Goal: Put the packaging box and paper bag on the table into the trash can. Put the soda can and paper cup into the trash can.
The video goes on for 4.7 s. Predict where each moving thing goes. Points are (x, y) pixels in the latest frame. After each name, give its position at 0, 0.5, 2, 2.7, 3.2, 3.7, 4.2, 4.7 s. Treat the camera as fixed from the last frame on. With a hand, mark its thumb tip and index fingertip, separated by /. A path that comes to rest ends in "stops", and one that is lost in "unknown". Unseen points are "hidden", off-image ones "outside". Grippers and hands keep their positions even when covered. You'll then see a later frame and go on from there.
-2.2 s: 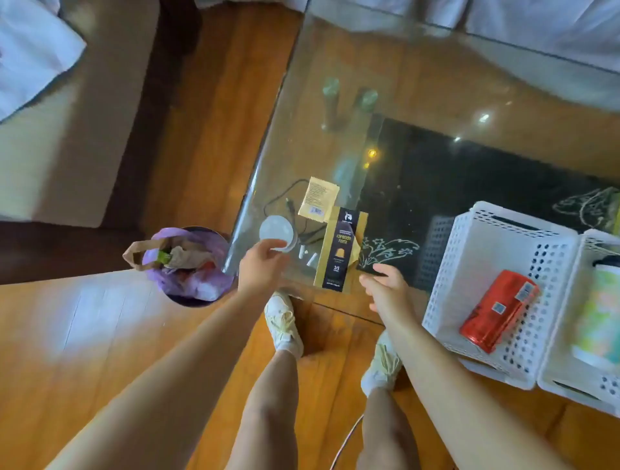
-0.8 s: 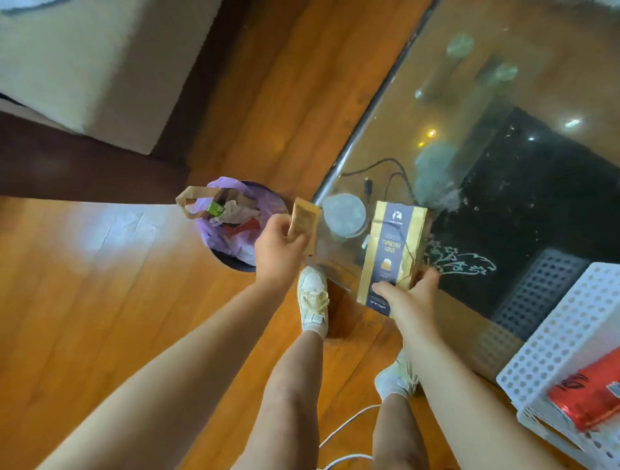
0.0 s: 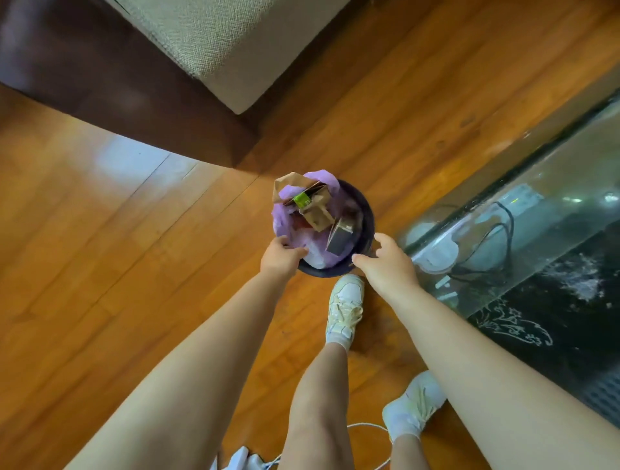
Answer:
red soda can: outside outside outside outside (301, 351) (260, 249) (280, 221) (293, 227)
colorful paper cup with black lid and straw: hidden hidden outside outside (561, 342) (360, 208) (354, 209) (345, 215)
left hand: (306, 249)/(302, 243) (410, 311)/(428, 307) outside outside (329, 359)/(269, 288) (287, 263)/(247, 230) (301, 230)/(269, 210) (305, 243)/(277, 212)
right hand: (355, 252)/(370, 232) (491, 362)/(499, 344) outside outside (476, 375)/(555, 313) (333, 251)/(371, 213) (331, 236)/(372, 215) (334, 241)/(370, 216)

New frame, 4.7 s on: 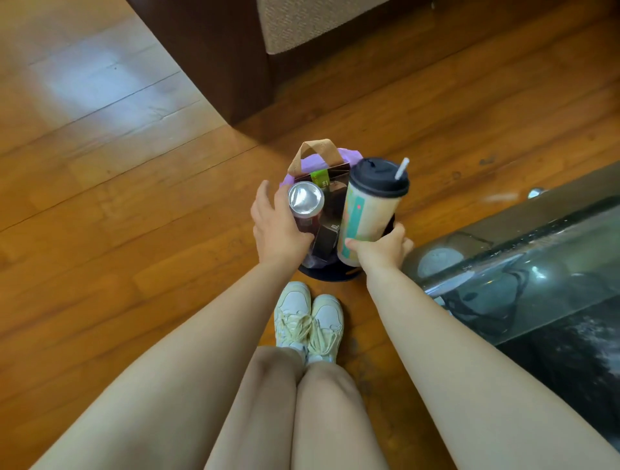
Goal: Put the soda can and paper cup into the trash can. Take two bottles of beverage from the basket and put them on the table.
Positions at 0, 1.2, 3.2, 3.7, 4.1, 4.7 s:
red soda can: (307, 207) (288, 201) stops
left hand: (311, 232)/(287, 184) outside unknown

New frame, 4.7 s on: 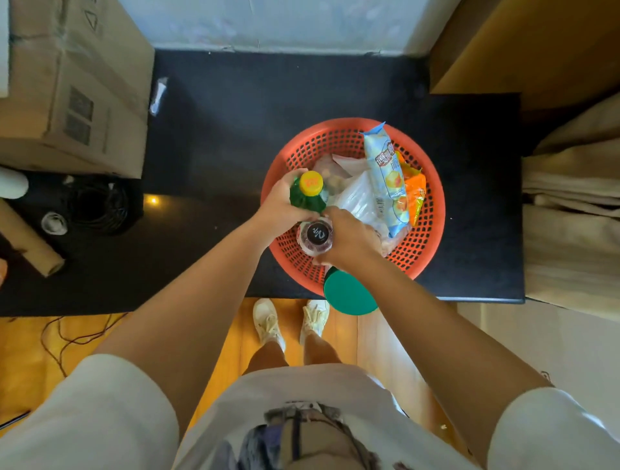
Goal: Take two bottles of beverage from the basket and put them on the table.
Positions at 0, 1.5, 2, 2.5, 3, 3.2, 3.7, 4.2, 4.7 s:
green soda bottle with yellow cap: (309, 193) (196, 409) outside outside outside outside outside outside outside
white and pink drink bottle with black cap: (316, 236) outside outside outside outside outside outside outside outside
left hand: (317, 219)/(307, 172) (172, 463)/(222, 459) outside outside outside outside outside outside outside
right hand: (310, 263)/(323, 215) outside outside outside outside outside outside outside outside

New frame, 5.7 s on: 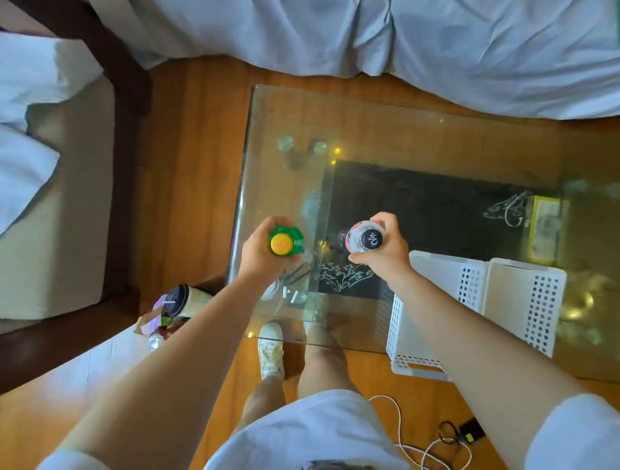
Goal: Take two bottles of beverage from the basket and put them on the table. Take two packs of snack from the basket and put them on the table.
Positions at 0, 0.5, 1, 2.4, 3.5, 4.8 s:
left hand: (302, 259)/(292, 227) (293, 265)/(284, 231) (256, 310)/(220, 289) outside outside outside
right hand: (347, 258)/(370, 225) (353, 261)/(375, 228) (361, 283)/(388, 264) outside outside outside

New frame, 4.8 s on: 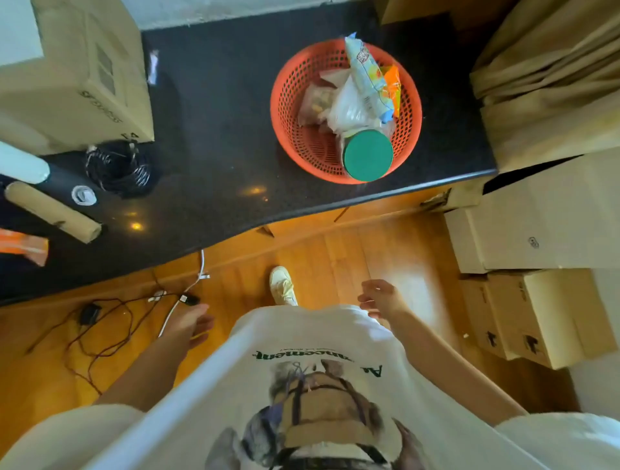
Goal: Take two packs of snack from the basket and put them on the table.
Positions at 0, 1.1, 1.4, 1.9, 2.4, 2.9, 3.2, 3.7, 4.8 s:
long light blue snack pack: (369, 78) (373, 65) (367, 72) (382, 10) (404, 146) outside outside outside hidden
orange snack pack: (391, 89) (395, 55) (389, 60) (453, 30) (476, 259) outside outside outside hidden
left hand: (210, 303)/(217, 305) (383, 72)/(373, 83) (373, 77)/(364, 86) (390, 21)/(378, 21) (400, 147)/(415, 146) outside outside outside unknown
right hand: (365, 289)/(361, 286) (383, 78)/(397, 72) (382, 78)/(394, 77) (463, 57)/(456, 53) (525, 286)/(473, 246) outside outside outside unknown

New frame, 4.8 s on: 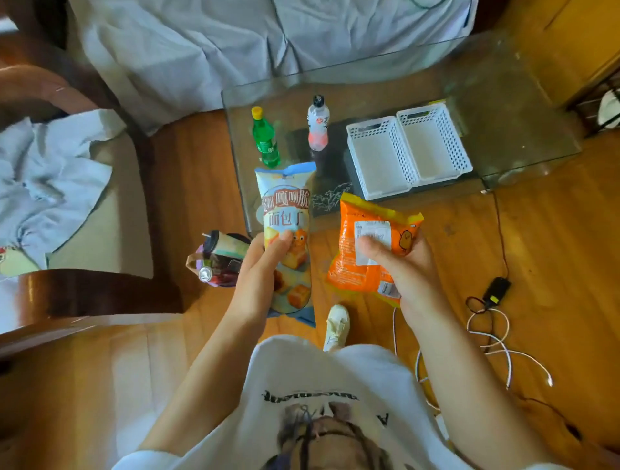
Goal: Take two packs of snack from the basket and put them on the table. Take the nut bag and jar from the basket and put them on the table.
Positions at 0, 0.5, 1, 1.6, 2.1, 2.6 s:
long light blue snack pack: (287, 242) (278, 144) (293, 178) (296, 189) stops
orange snack pack: (373, 248) (349, 145) (329, 157) (331, 182) (326, 172) (326, 172)
left hand: (289, 235)/(292, 228) (277, 137)/(277, 142) (295, 177)/(290, 184) (294, 189)/(291, 194) (283, 191)/(283, 191) (283, 315)/(281, 311)
right hand: (360, 236)/(374, 216) (340, 130)/(351, 126) (322, 149)/(334, 147) (325, 177)/(338, 174) (335, 159)/(336, 161) (286, 215)/(284, 218)

